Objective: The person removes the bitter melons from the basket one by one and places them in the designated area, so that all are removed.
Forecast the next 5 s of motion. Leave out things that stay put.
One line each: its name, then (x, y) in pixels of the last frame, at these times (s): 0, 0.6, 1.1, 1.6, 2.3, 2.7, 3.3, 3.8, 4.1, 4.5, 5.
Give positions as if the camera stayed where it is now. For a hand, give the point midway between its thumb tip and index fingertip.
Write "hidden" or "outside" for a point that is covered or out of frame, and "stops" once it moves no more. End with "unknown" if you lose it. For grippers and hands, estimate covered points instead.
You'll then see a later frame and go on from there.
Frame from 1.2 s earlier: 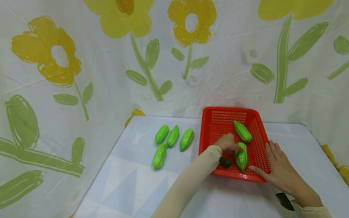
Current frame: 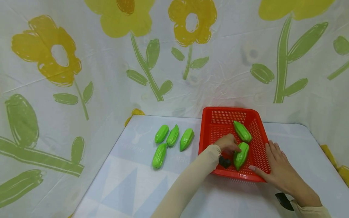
green bitter melon: (241, 156) (242, 148) (242, 144) (237, 140) (222, 133) (214, 132) (201, 134) (192, 137) (186, 137) (174, 137) (162, 138)
left hand: (240, 153) (240, 143) (239, 138) (234, 135) (219, 128) (210, 127) (198, 129) (187, 132) (182, 133) (169, 133) (157, 134)

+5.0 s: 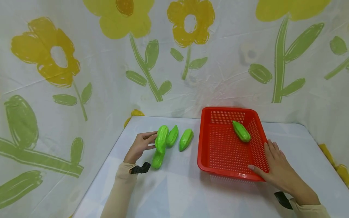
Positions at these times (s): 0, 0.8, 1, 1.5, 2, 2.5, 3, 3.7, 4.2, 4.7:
green bitter melon: (161, 139) (149, 146) (148, 147) (148, 151) (148, 153) (148, 155) stops
left hand: (156, 134) (144, 141) (143, 143) (143, 146) (143, 149) stops

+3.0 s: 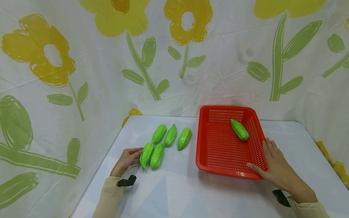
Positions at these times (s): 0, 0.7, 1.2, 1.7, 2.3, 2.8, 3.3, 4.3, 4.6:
left hand: (142, 151) (142, 151) (142, 152) (142, 150) (139, 145) (147, 132) (167, 118) (219, 112) (226, 113)

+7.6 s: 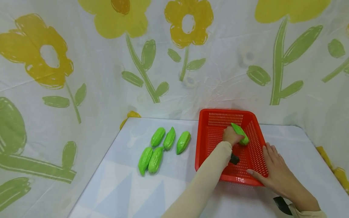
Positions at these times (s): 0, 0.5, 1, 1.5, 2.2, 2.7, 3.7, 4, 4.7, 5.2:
green bitter melon: (240, 134) (240, 134) (243, 135) (243, 136) (238, 131) (233, 126) (221, 124) (215, 124) (201, 128) (192, 129)
left hand: (241, 136) (241, 137) (245, 137) (243, 137) (238, 130) (232, 127) (217, 123) (211, 124) (197, 128) (187, 130)

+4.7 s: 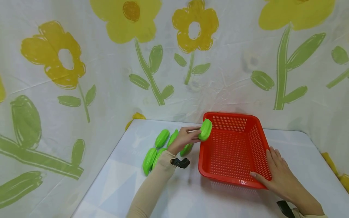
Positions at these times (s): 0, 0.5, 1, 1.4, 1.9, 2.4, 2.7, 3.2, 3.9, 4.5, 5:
green bitter melon: (205, 130) (196, 131) (190, 134) (186, 137) (180, 143) (177, 151) (177, 156) (176, 159) (175, 162) stops
left hand: (201, 130) (192, 132) (184, 134) (181, 138) (174, 145) (172, 152) (171, 156) (170, 160) (171, 163) (171, 164) unknown

